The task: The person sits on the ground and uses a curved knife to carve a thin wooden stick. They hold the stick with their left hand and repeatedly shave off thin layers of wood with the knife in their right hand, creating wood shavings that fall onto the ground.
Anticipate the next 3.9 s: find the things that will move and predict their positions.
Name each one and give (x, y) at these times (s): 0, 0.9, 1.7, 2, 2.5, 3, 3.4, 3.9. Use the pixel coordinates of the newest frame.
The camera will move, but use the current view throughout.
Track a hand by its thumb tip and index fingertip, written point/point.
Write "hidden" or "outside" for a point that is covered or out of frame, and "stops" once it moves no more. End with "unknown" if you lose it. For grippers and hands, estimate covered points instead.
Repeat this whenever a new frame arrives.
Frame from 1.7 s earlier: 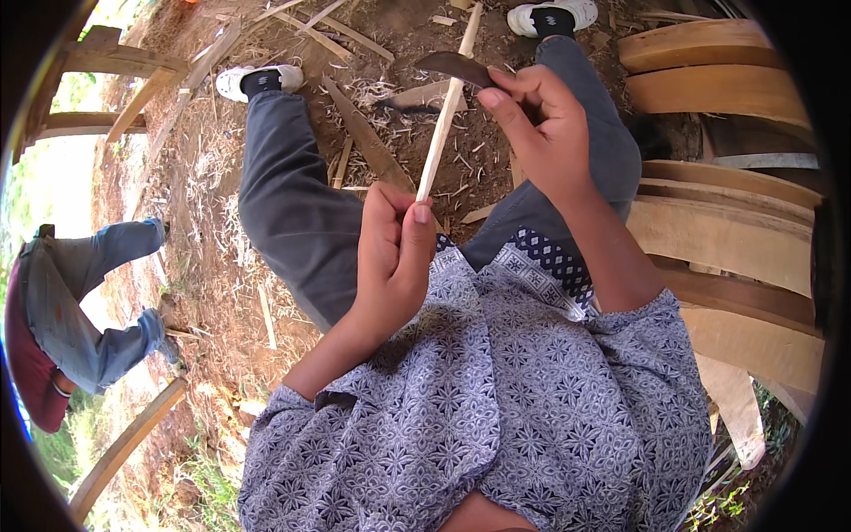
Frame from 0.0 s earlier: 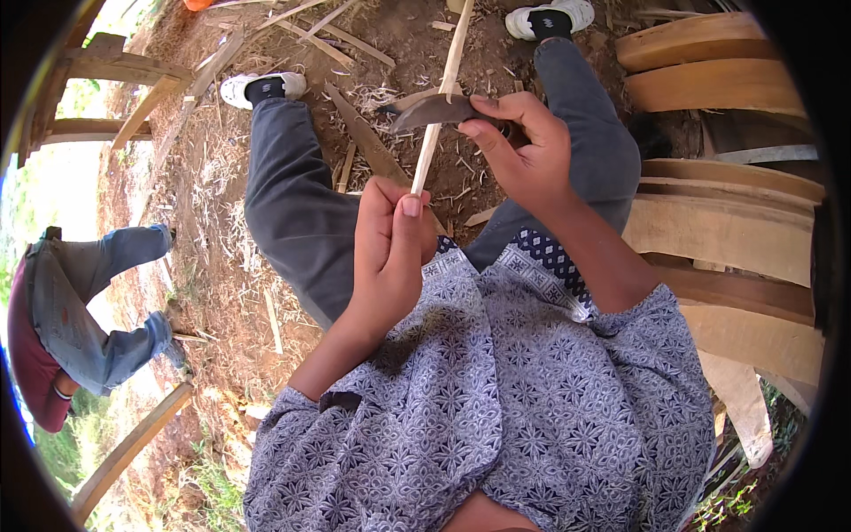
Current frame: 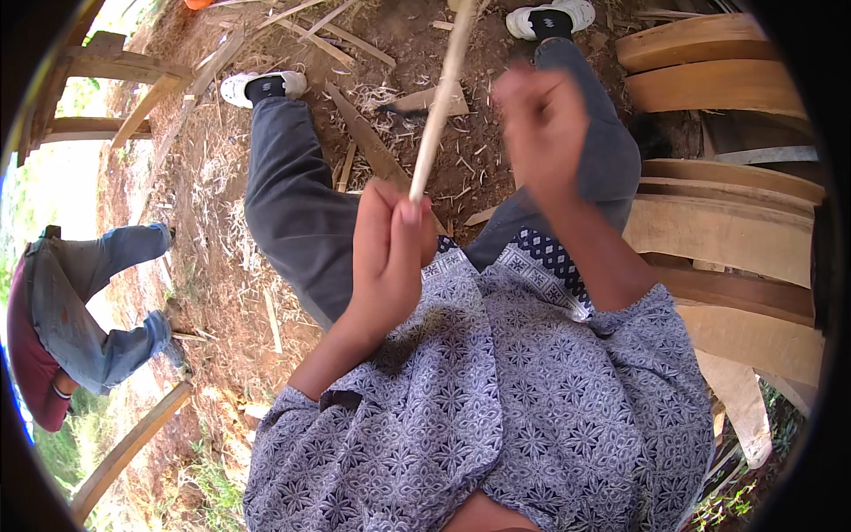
thin wooden stick: (441, 101) (423, 98) (415, 98) (433, 102) (430, 96) (428, 55) (444, 57) (422, 30)
curved knife with wooden handle: (462, 110) (444, 118) (435, 157) (452, 109) (440, 143) (445, 80) (441, 76) (436, 70)
left hand: (409, 211)/(421, 220) (391, 199)/(409, 213) (382, 198)/(415, 218) (397, 199)/(426, 223) (398, 188)/(425, 214) (406, 137)/(434, 163) (421, 132)/(441, 159) (405, 125)/(429, 148)
right hand: (508, 86)/(513, 76) (453, 132)/(457, 110) (445, 171)/(448, 144) (456, 139)/(459, 119) (451, 162)/(457, 143) (453, 101)/(456, 83) (507, 9)/(512, 4) (443, 93)/(447, 72)

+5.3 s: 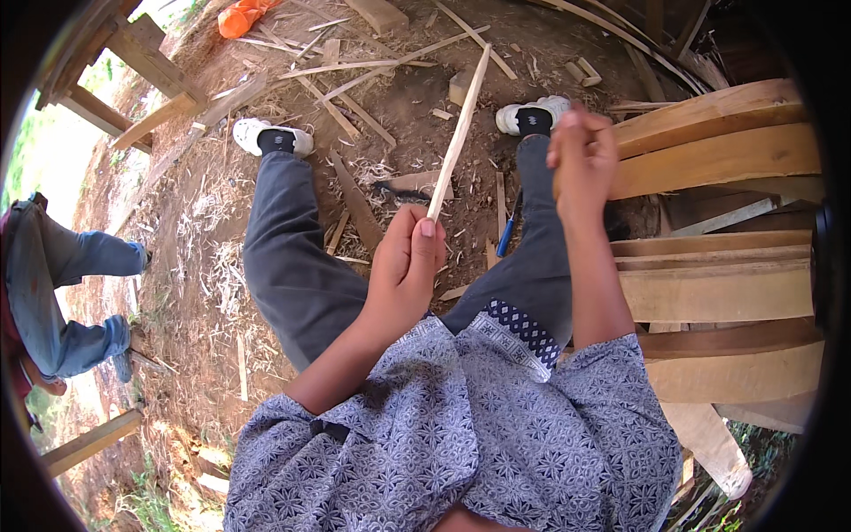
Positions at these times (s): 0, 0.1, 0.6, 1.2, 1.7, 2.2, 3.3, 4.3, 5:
thin wooden stick: (456, 141) (462, 134) (491, 142) (475, 141) (462, 166) (459, 142) (458, 144) (440, 155) (423, 168)
curved knife with wooden handle: hidden hidden hidden (481, 165) (603, 160) (473, 157) hidden (468, 144) (478, 168)
left hand: (426, 218)/(437, 242) (434, 213)/(443, 234) (447, 223)/(449, 240) (444, 221)/(447, 237) (423, 243)/(427, 257) (433, 224)/(438, 243) (426, 226)/(439, 226) (406, 167)/(403, 146) (404, 171)/(402, 166)
right hand: (565, 114)/(564, 112) (508, 158)/(510, 146) (535, 124)/(542, 123) (479, 182)/(486, 165) (623, 124)/(630, 123) (473, 174)/(478, 156) (516, 139)/(518, 142) (441, 153)/(429, 153) (470, 164)/(471, 166)

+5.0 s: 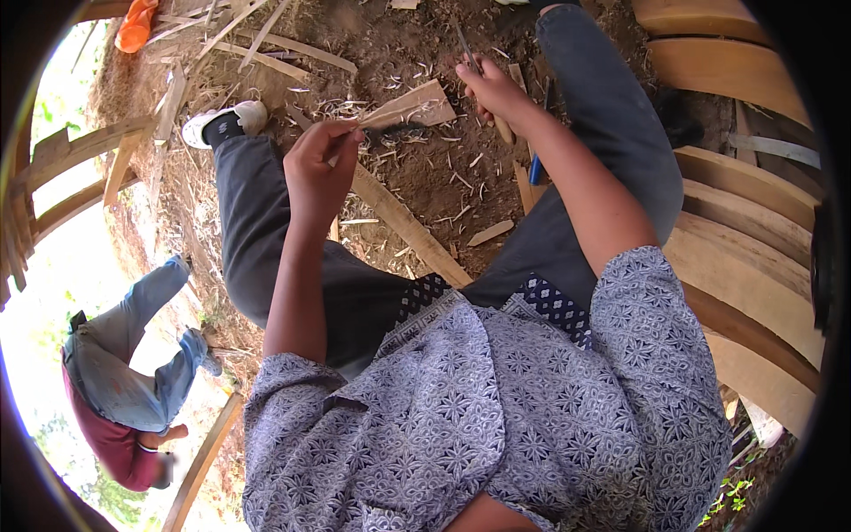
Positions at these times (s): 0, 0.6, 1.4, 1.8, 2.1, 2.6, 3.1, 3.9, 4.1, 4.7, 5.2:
thin wooden stick: (383, 117) (382, 138) (383, 144) (384, 143) (383, 142) (385, 143) (403, 143) (385, 134) stops
curved knife with wooden handle: (473, 66) (426, 127) (398, 146) (409, 137) (394, 143) (412, 133) (411, 139) (464, 118) (427, 133) (446, 132) (415, 127)
left hand: (356, 135)/(351, 129) (360, 157)/(359, 151) (369, 158)/(368, 156) (372, 155)/(370, 155) (369, 155)/(367, 155) (374, 157)/(372, 154) (397, 162)/(395, 158) (364, 150)/(363, 150) (373, 151)/(372, 148) (375, 152)/(379, 147) (363, 140)/(359, 135)
right hand: (458, 69)/(465, 63) (430, 135)/(431, 118) (401, 154)/(407, 148) (406, 136)/(414, 130) (402, 145)/(409, 141) (414, 143)/(422, 138) (416, 144)/(428, 146) (451, 123)/(465, 125) (432, 139)/(444, 140) (443, 132)/(455, 133) (406, 128)/(420, 118)

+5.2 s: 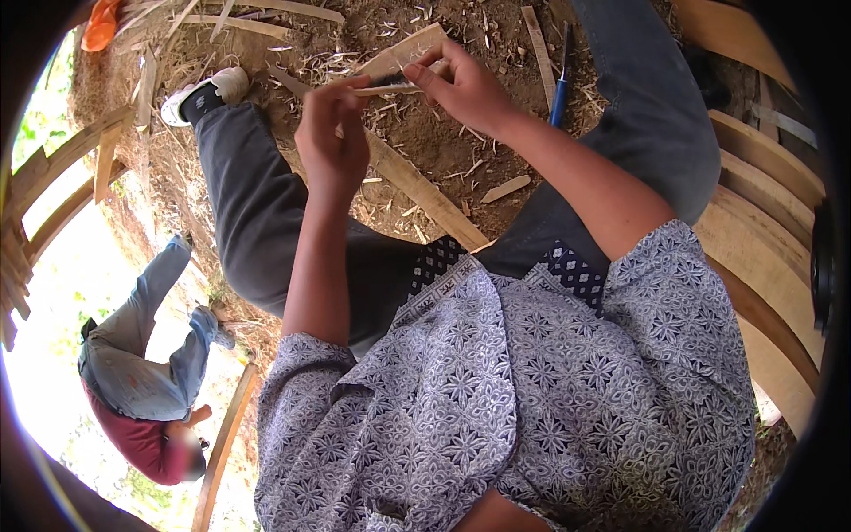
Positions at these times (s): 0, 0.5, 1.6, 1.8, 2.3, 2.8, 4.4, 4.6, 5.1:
thin wooden stick: (387, 89) (432, 101) (406, 90) (405, 86) (407, 88) (402, 86) (404, 83) (401, 84) (389, 76)
curved knife with wooden handle: (415, 74) (436, 65) (424, 71) (441, 58) (442, 61) (415, 69) (403, 68) (412, 67) (467, 55)
left hand: (354, 94)/(349, 90) (402, 107)/(370, 82) (422, 120)/(419, 118) (418, 116)/(414, 116) (423, 118)/(419, 117) (416, 112)/(412, 113) (422, 112)/(412, 113) (419, 112)/(411, 114) (393, 95)/(388, 99)
right hand: (404, 77)/(420, 64) (415, 86)/(431, 69) (434, 79)/(441, 70) (446, 67)/(454, 65) (444, 66)/(453, 65) (423, 73)/(435, 69) (410, 74)/(423, 74) (416, 73)/(428, 73) (456, 56)/(467, 55)

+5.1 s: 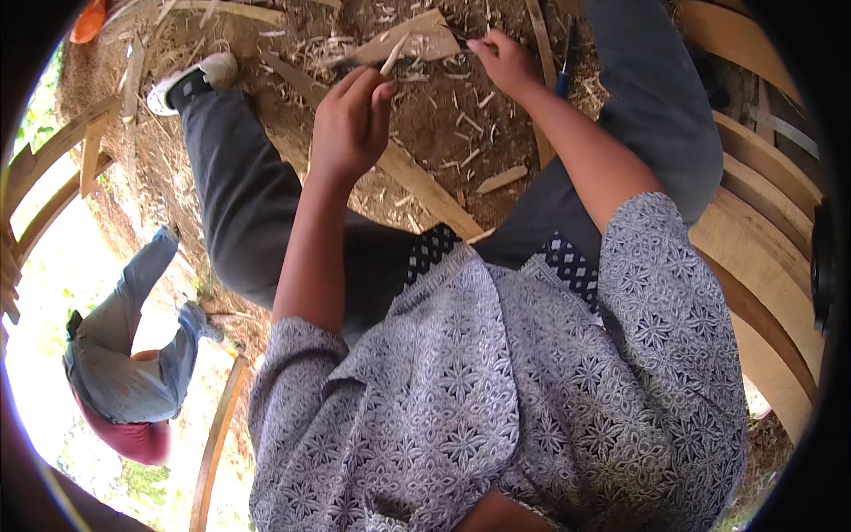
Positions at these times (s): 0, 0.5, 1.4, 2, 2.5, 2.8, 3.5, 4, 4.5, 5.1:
thin wooden stick: (390, 64) (400, 74) stops
curved knife with wooden handle: (465, 44) (402, 55) (430, 50) (415, 55) (399, 56) (420, 50) (411, 46) (425, 27) (418, 40) (410, 58)
left hand: (393, 83)/(387, 88) (414, 106)/(406, 108) (414, 104)/(406, 103) (414, 104)/(405, 102) (405, 98)/(401, 99) (406, 102)/(402, 102) (411, 105)/(402, 104) (409, 108)/(401, 106) (418, 116)/(412, 115) (413, 107)/(410, 103)
right hand: (454, 45)/(464, 45) (407, 61)/(423, 62) (434, 59)/(445, 59) (419, 60)/(430, 58) (409, 60)/(420, 61) (421, 59)/(432, 56) (417, 52)/(431, 51) (426, 36)/(439, 37) (442, 20)/(451, 26) (418, 69)/(427, 69)

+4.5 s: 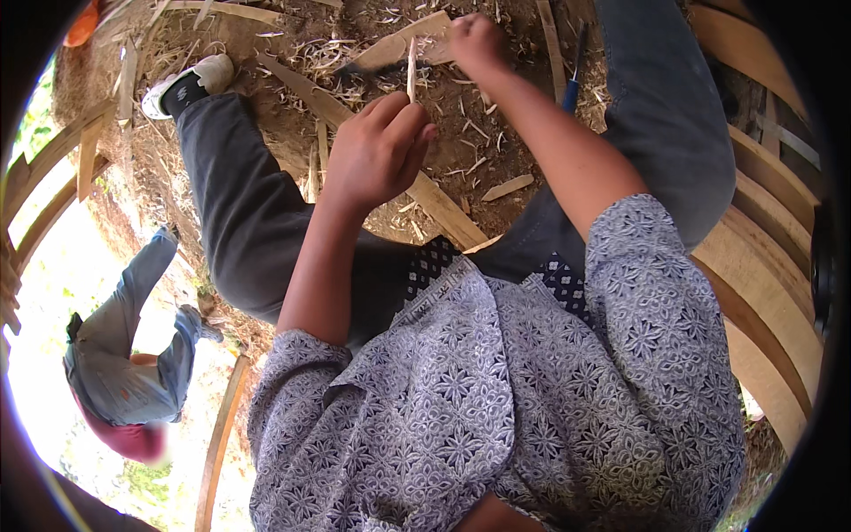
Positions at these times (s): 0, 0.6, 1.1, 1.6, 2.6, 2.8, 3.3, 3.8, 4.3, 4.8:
curved knife with wooden handle: (425, 41) (416, 61) (418, 57) (412, 60) (417, 62) (417, 58) (438, 47) (429, 55) (418, 60) (450, 55)
left hand: (425, 127)/(419, 126) (420, 117)/(417, 113) (413, 111)/(409, 110) (407, 112)/(405, 110) (405, 119)/(407, 105) (409, 123)/(408, 110) (404, 121)/(405, 111) (410, 129)/(408, 114) (413, 130)/(410, 116) (403, 125)/(403, 112)
right hand: (449, 19)/(458, 26) (425, 73)/(434, 72) (426, 63)/(436, 61) (421, 68)/(428, 68) (424, 68)/(436, 69) (424, 66)/(434, 67) (442, 58)/(451, 61) (436, 61)/(445, 61) (424, 69)/(435, 68) (453, 60)/(465, 61)

